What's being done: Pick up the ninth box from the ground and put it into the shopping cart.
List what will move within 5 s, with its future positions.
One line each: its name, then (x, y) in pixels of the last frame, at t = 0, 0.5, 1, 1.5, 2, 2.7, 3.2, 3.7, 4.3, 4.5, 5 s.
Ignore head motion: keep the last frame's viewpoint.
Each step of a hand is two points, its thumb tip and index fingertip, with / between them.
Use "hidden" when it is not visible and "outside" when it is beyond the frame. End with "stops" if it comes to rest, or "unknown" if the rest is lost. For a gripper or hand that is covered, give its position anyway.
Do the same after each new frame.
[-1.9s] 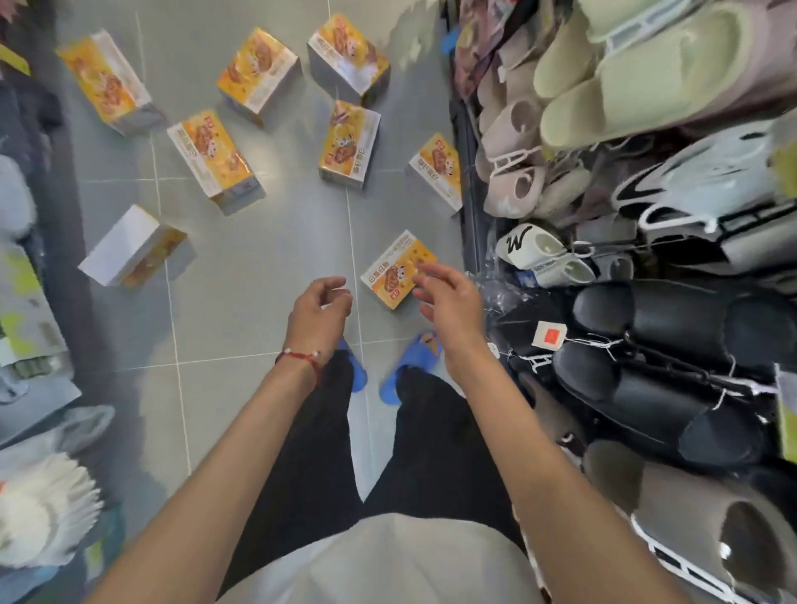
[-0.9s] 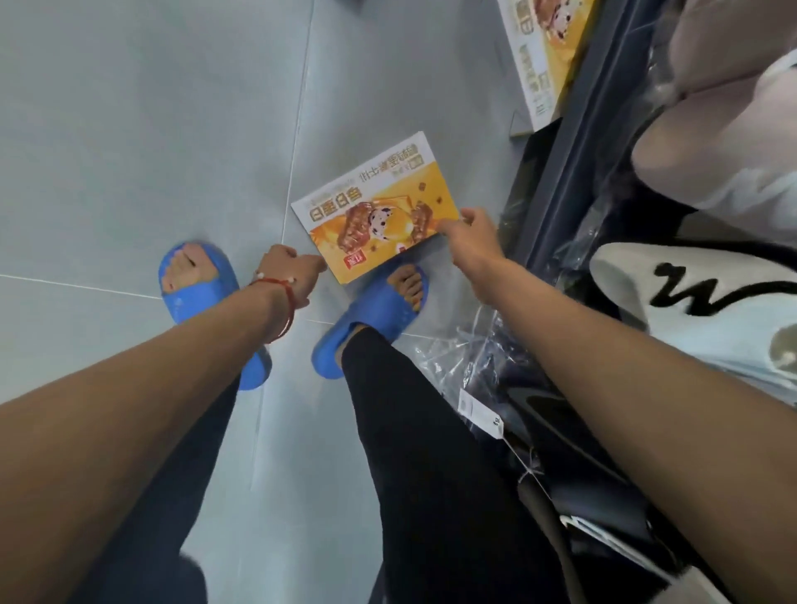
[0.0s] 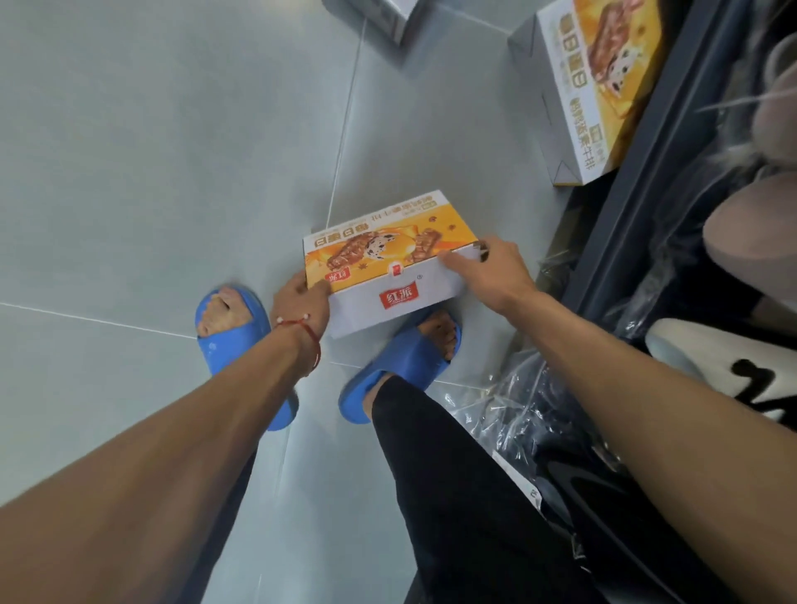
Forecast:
yellow and white snack box: (391, 259) (379, 240) (272, 284) hidden hidden hidden hidden hidden outside outside outside
left hand: (324, 285)/(325, 275) (301, 221)/(306, 226) (65, 221)/(150, 246) unknown
right hand: (431, 250)/(456, 254) (423, 199)/(436, 201) (358, 217)/(388, 205) unknown

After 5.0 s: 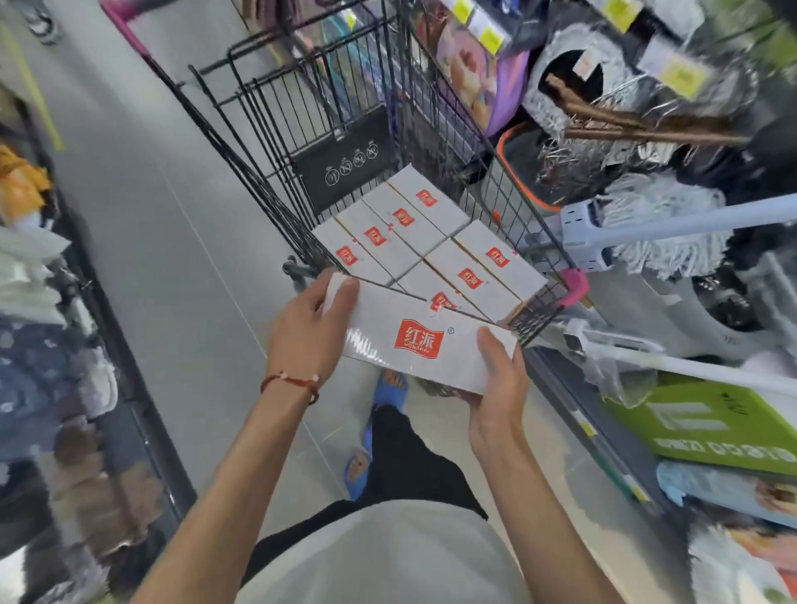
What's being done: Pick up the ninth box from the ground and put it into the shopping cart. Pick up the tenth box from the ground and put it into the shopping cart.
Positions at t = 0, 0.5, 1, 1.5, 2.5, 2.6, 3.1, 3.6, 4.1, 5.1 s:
yellow and white snack box: (420, 336) (417, 238) (375, 222) (339, 238) (344, 231) (343, 229) (340, 220) (340, 220) hidden hidden
left hand: (348, 276)/(354, 276) (371, 162)/(368, 175) (350, 160)/(346, 170) (315, 190)/(318, 197) (324, 190)/(326, 182) (327, 192)/(322, 174) (367, 228)/(375, 199) (417, 439)/(454, 411) outside outside
right hand: (478, 334)/(488, 319) (463, 238)/(480, 241) (406, 210)/(429, 228) (367, 225)/(395, 241) (369, 232)/(391, 246) (372, 239)/(392, 248) (397, 303)/(409, 299) (403, 575)/(425, 577) outside outside

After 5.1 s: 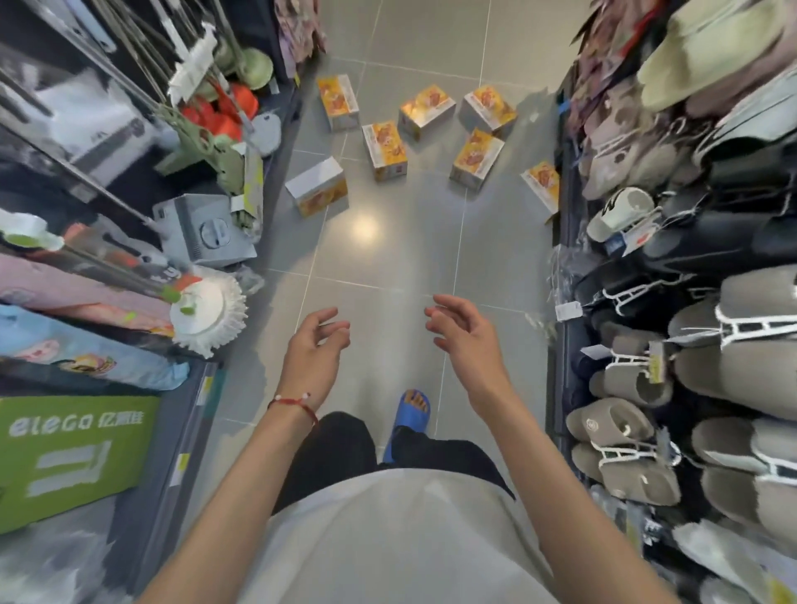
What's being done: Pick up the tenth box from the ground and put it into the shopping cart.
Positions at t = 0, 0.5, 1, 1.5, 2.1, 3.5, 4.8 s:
yellow and white snack box: (318, 186) (318, 186) (318, 186) (318, 186) (318, 186) (323, 163) (273, 3)
left hand: (341, 333)/(340, 310) (339, 160)/(340, 152) (313, 51)/(314, 39) (305, 69)/(303, 68) (302, 155)/(301, 146) (294, 162)/(299, 176) outside
right hand: (436, 317)/(432, 301) (413, 145)/(410, 137) (376, 40)/(373, 38) (365, 54)/(364, 58) (346, 120)/(345, 121) (333, 132)/(341, 153) (323, 4)/outside

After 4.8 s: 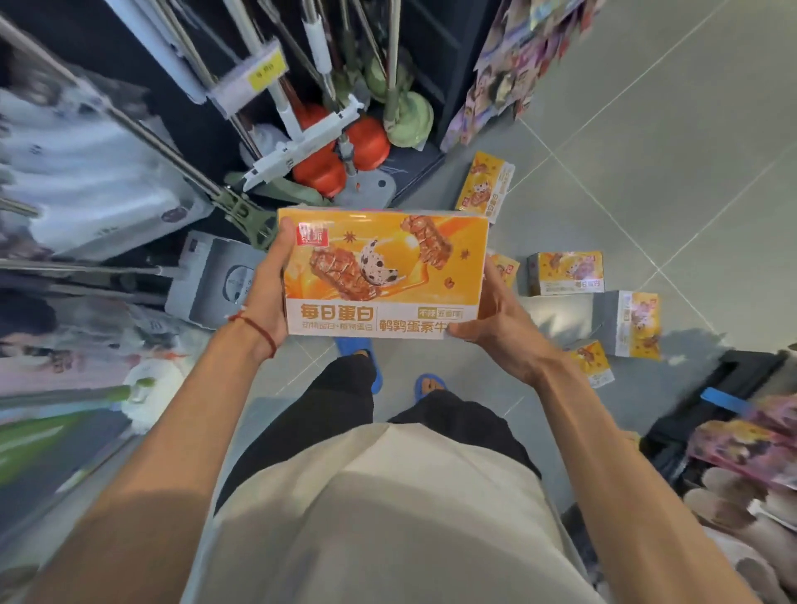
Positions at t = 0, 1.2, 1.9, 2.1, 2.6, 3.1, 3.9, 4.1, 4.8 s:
yellow and white snack box: (384, 274) outside outside outside outside outside outside outside outside
left hand: (290, 220)/(337, 238) outside outside outside outside outside outside outside outside
right hand: (446, 335)/(458, 252) (258, 596)/(273, 516) outside outside outside outside outside outside outside

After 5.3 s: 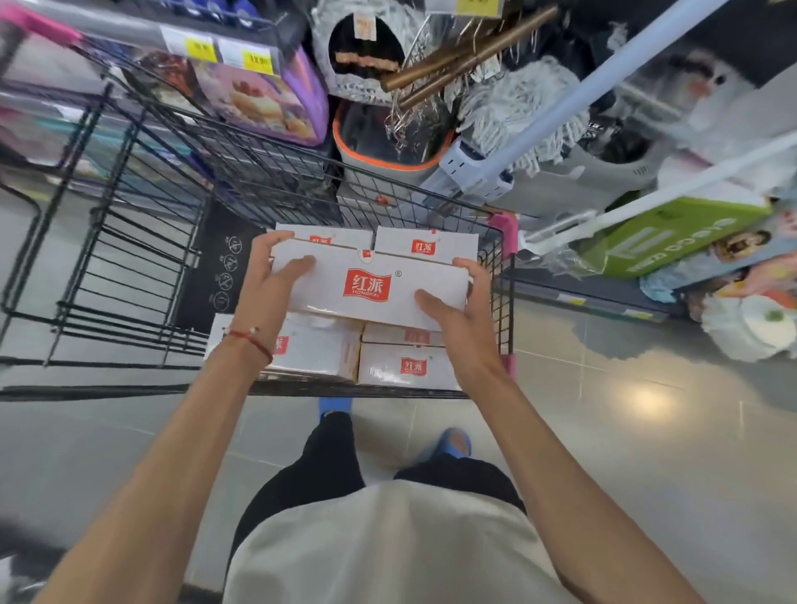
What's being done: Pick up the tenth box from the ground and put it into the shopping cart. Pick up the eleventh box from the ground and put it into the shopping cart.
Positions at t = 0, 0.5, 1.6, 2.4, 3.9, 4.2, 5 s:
yellow and white snack box: (369, 285) (260, 240) (265, 286) (272, 310) hidden hidden hidden
left hand: (307, 263)/(297, 239) (236, 243)/(224, 221) (248, 289)/(239, 269) (339, 345)/(332, 310) outside outside outside
right hand: (420, 298)/(450, 262) (321, 256)/(351, 224) (313, 310)/(352, 282) (405, 415)/(412, 396) outside outside outside

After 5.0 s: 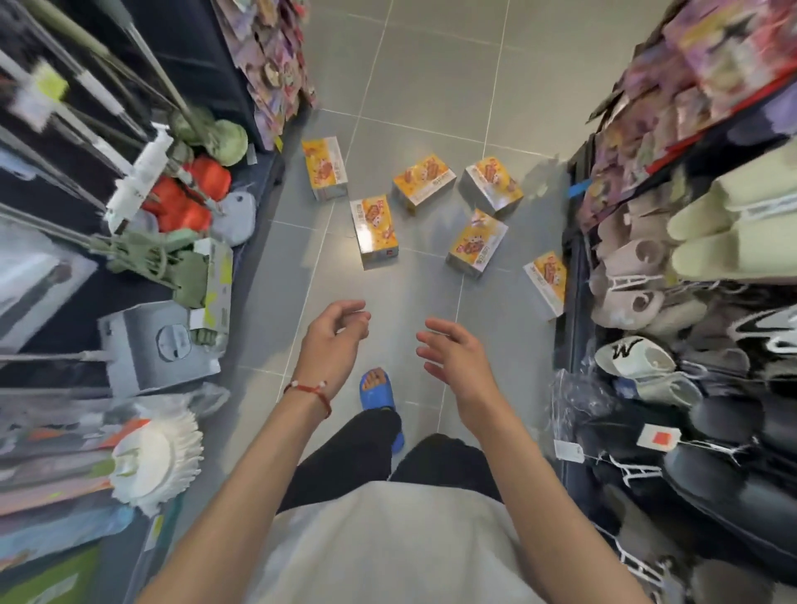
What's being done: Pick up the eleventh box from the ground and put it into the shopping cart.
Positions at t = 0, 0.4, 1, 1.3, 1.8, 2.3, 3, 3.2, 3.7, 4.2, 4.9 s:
yellow and white snack box: (375, 228) (375, 228) (375, 228) (375, 228) (375, 228) (375, 228) (374, 226) (372, 225) (374, 205) (391, 184) (396, 165)
left hand: (362, 315)/(368, 304) (368, 160)/(374, 157) (384, 58)/(388, 52) (371, 74)/(376, 72) (360, 145)/(366, 144) (372, 183)/(372, 185) (390, 199)/(378, 205) (384, 198)/(373, 202) (381, 173)/(369, 180) (396, 154)/(399, 154) (417, 131)/(431, 128)
right hand: (427, 334)/(423, 322) (421, 191)/(421, 189) (418, 97)/(418, 96) (401, 103)/(403, 105) (383, 183)/(385, 185) (388, 229)/(386, 229) (397, 235)/(384, 238) (396, 230)/(386, 243) (395, 213)/(398, 223) (410, 190)/(421, 214) (393, 180)/(406, 222)

